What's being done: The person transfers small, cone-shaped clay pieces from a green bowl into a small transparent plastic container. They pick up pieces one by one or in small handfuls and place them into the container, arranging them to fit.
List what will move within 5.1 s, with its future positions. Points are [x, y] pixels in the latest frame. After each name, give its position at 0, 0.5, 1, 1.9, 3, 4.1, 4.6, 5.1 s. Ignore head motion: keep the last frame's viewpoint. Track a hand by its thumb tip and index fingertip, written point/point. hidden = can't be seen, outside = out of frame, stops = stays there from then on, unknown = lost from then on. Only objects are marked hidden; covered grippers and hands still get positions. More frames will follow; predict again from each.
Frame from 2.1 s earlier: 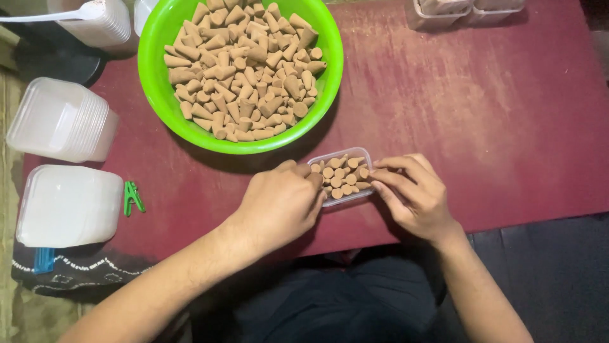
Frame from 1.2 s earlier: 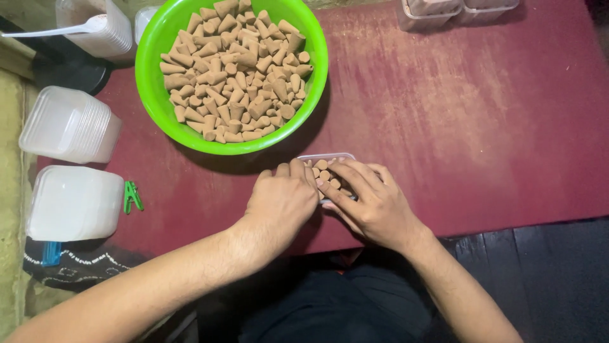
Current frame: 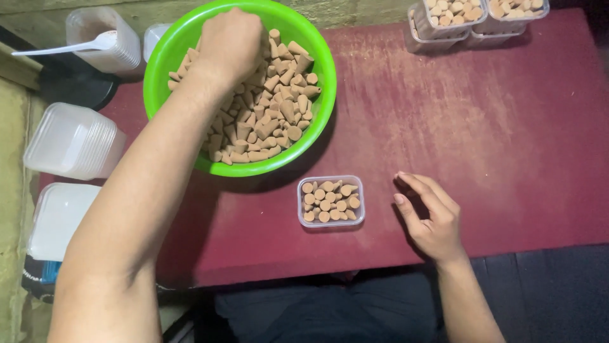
small clear plastic container of cones: [330, 201] [330, 201] [330, 201] [326, 199] [317, 198] [324, 198] stops
small tan clay cone: hidden [318, 121] [368, 201] [334, 185] hidden hidden hidden hidden
left hand: [250, 44]/[248, 53] [311, 125]/[319, 123] [338, 205]/[347, 194] [321, 205]/[336, 179] [315, 210]/[321, 164] [303, 195]/[313, 178] [272, 197]/[277, 173] [221, 89]/[226, 81]
right hand: [398, 194]/[400, 177] [394, 202]/[395, 188] [375, 204]/[378, 195] [340, 187]/[333, 186] [337, 194]/[330, 194] [363, 177]/[357, 165] [359, 185]/[356, 169] [359, 190]/[356, 173]

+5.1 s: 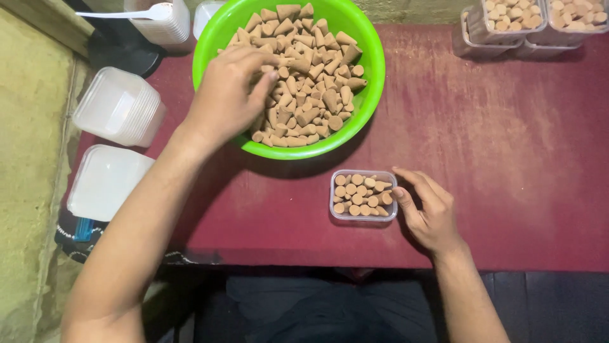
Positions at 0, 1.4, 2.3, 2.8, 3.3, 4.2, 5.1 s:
small clear plastic container of cones: [363, 195] [363, 195] [373, 200] [393, 214] stops
small tan clay cone: hidden [386, 203] [417, 231] [420, 220] [419, 240] [385, 235] [383, 237]
left hand: [274, 73]/[279, 64] [389, 220]/[393, 206] [345, 204]/[351, 193] [379, 232]/[376, 218] [377, 223]/[389, 219] [377, 235]/[401, 183] [375, 244]/[400, 177]
right hand: [396, 189]/[394, 172] [383, 209]/[395, 195] [422, 233]/[430, 230] [428, 222]/[433, 217] [424, 246]/[429, 239] [390, 244]/[385, 236] [385, 246]/[386, 236]

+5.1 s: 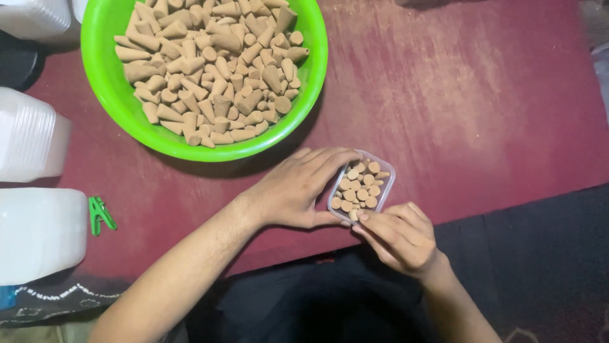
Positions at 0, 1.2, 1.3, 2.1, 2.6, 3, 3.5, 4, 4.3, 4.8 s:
small clear plastic container of cones: [362, 187] [352, 189] [352, 189] [352, 189] [352, 189] [356, 186] [352, 185] [349, 189] [347, 193] [352, 197]
small tan clay cone: hidden hidden hidden hidden [332, 119] [379, 176] [394, 170] [377, 171] [355, 165] [350, 166]
left hand: [349, 227]/[361, 153] [200, 12]/[202, 25] [207, 11]/[206, 25] [214, 16]/outside [326, 128]/[318, 127] [379, 199]/[363, 177] [380, 222]/[355, 165] [372, 227]/[366, 177] [371, 228]/[364, 180] [371, 225]/[358, 179]
right hand: [359, 225]/[358, 217] [411, 172]/[411, 162] [411, 173]/[411, 162] [411, 173]/[409, 162] [413, 180]/[417, 167] [390, 183]/[398, 177] [404, 175]/[411, 170] [393, 175]/[397, 171] [370, 166]/[366, 161] [364, 167]/[356, 168]

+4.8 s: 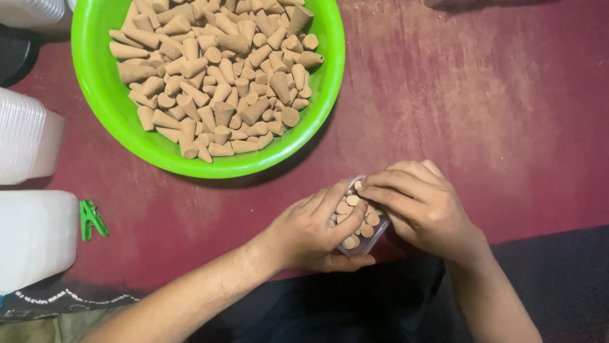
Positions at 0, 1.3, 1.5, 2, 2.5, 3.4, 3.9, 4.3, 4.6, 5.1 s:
small clear plastic container of cones: [358, 215] [359, 205] stops
left hand: [377, 256]/[366, 206] [363, 257]/[360, 192] [363, 251]/[358, 207] [222, 63]/[227, 49] [238, 2]/[245, 17] [282, 41]/[263, 55] [295, 67]/[282, 66] [265, 54]/[262, 56] [194, 21]/[193, 6] [227, 83]/[220, 87]
right hand: [374, 192]/[365, 194] [408, 184]/[404, 170] [407, 184]/[404, 172] [404, 188]/[404, 172] stops

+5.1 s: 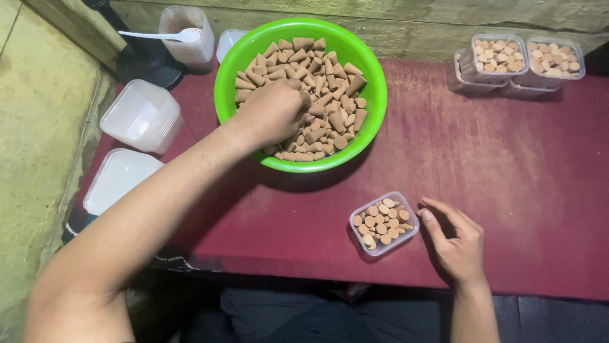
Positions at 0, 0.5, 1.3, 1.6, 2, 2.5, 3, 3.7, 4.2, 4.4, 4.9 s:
small clear plastic container of cones: [383, 224] [383, 224] [383, 224] [383, 224] [383, 224] [383, 224] [383, 224] [383, 224] [391, 223] [388, 222] [395, 230]
small tan clay cone: hidden hidden hidden hidden hidden hidden hidden [435, 231] [427, 230] [420, 229] [437, 232]
left hand: [303, 113]/[296, 115] [313, 118]/[352, 108] [350, 116]/[339, 120] [312, 75]/[317, 67] [333, 110]/[342, 112] [345, 107]/[341, 112] [363, 123]/[357, 117] [436, 230]/[441, 230] [404, 224]/[405, 186] [403, 223]/[403, 192] [411, 216]/[423, 204]
right hand: [423, 213]/[423, 200] [424, 213]/[423, 200] [425, 212]/[423, 199] [425, 213]/[424, 200] [425, 212]/[424, 201] [425, 211]/[424, 199] [429, 212]/[428, 199] [423, 239]/[437, 233] [435, 235]/[435, 225] [424, 233]/[428, 226] [442, 236]/[446, 232]

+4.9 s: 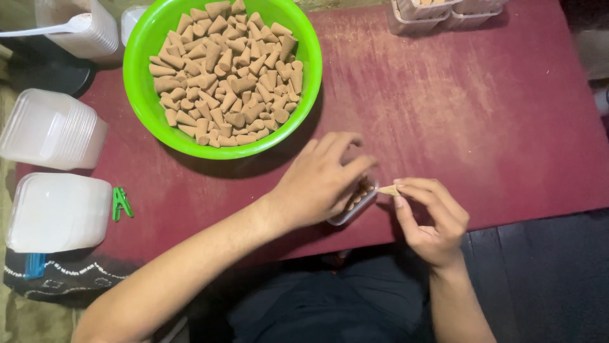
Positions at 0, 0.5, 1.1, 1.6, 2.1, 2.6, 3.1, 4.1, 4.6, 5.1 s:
small clear plastic container of cones: [352, 195] [342, 202] [333, 200] [332, 202] [337, 201] [330, 203] [316, 204] [324, 212] [322, 211] [318, 194]
small tan clay cone: [388, 191] [408, 193] [412, 196] [412, 196] [394, 198] [370, 185] [346, 221] [318, 175] [313, 175] hidden
left hand: [360, 180]/[369, 165] [345, 190]/[355, 194] [367, 170]/[362, 182] [350, 188]/[354, 188] [354, 191]/[363, 187] [335, 187]/[347, 181] [315, 196]/[315, 187] [302, 235]/[319, 190] [298, 230]/[315, 189] [300, 231]/[300, 176]
right hand: [394, 193]/[396, 188] [416, 194]/[419, 190] [418, 197]/[421, 191] [419, 197]/[422, 192] [397, 202]/[403, 197] [373, 188]/[374, 182] [352, 226]/[353, 219] [324, 180]/[321, 175] [323, 184]/[315, 182] [335, 195]/[325, 174]

